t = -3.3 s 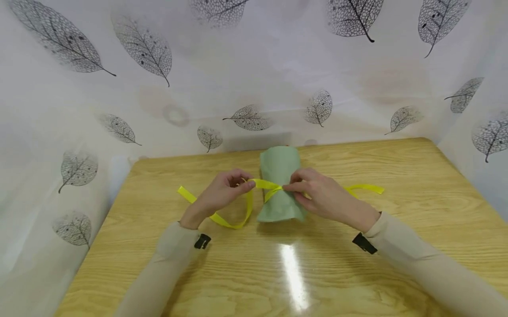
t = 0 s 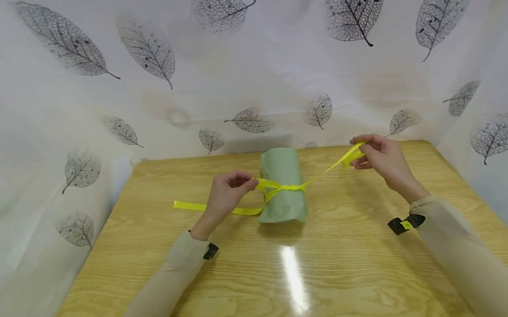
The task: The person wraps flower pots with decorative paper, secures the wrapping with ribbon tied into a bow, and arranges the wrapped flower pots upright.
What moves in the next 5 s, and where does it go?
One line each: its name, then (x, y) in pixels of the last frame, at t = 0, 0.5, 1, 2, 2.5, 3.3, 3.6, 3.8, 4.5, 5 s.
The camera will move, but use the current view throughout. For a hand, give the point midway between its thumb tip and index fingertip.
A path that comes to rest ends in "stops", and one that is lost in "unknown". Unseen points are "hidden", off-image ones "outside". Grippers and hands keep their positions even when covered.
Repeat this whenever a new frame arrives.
yellow satin ribbon: (284, 188) (283, 187) (279, 188) (275, 183) (269, 180) (278, 178) (277, 179) (274, 179) (274, 178) (278, 176)
left hand: (255, 183) (256, 184) (258, 185) (267, 179) (264, 172) (266, 167) (267, 166) (266, 171) (263, 164) (266, 162)
right hand: (357, 142) (341, 120) (264, 120) (281, 179) (272, 189) (251, 199) (250, 199) (246, 209) (242, 197) (249, 193)

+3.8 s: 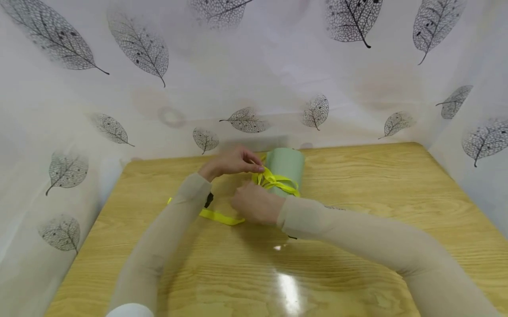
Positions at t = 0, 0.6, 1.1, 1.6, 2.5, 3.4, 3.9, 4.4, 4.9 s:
yellow satin ribbon: (271, 180) (271, 179) (274, 178) (278, 179) (265, 183) (263, 185) (261, 186) (265, 189) (265, 189)
left hand: (262, 172) (260, 165) (263, 163) (267, 171) (260, 166) (253, 199) (244, 207) (301, 226) (295, 255)
right hand: (242, 211) (237, 199) (245, 195) unknown

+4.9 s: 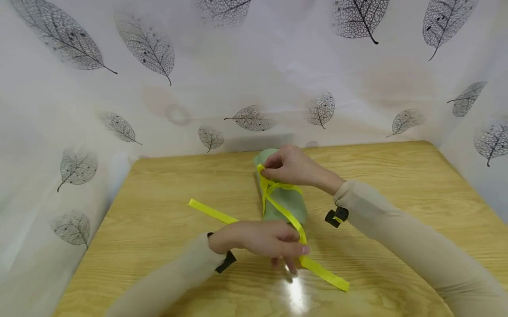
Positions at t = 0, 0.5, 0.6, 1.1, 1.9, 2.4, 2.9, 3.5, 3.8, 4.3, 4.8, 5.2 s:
left hand: (299, 253) (251, 175) (255, 174) (253, 173) (256, 176) (254, 176) (254, 176) (254, 176) (259, 175) (263, 177) stops
right hand: (261, 176) (258, 178) (257, 178) (266, 186) (276, 272) (284, 225) (308, 193) (285, 207) (285, 203) (281, 185) (281, 184) (282, 181)

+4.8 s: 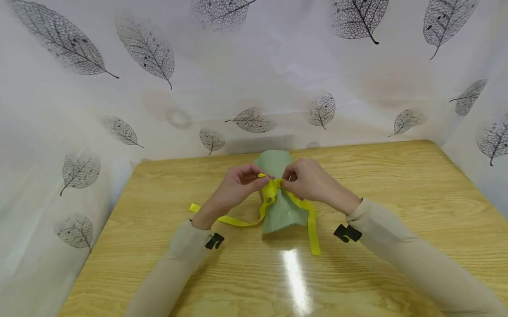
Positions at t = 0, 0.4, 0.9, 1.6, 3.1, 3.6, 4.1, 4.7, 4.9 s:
right hand: (282, 186) (284, 182) (289, 179) (287, 171) (283, 177) (285, 181) (289, 202) (288, 203) (288, 192)

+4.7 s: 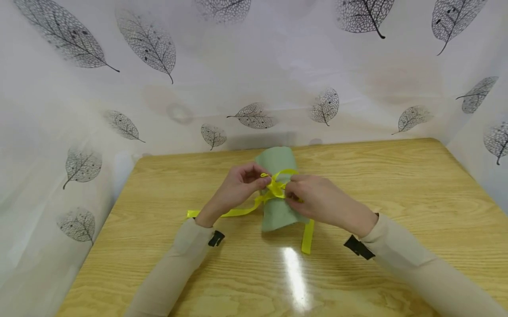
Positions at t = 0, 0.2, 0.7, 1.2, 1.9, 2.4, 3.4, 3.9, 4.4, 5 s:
right hand: (289, 201) (289, 189) (288, 182) (291, 181) (289, 180) (287, 175) (287, 184) (285, 202) (290, 182) (291, 181)

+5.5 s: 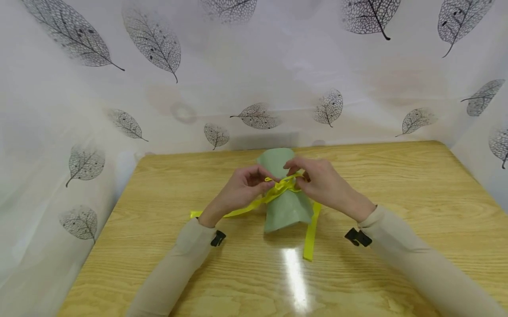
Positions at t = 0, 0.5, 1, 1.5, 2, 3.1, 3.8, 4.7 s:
left hand: (274, 184) (278, 181) (282, 189) (278, 187) (265, 186) (255, 189) stops
right hand: (292, 174) (294, 178) (297, 176) (291, 182) (307, 175) (326, 181) (334, 185) (338, 187)

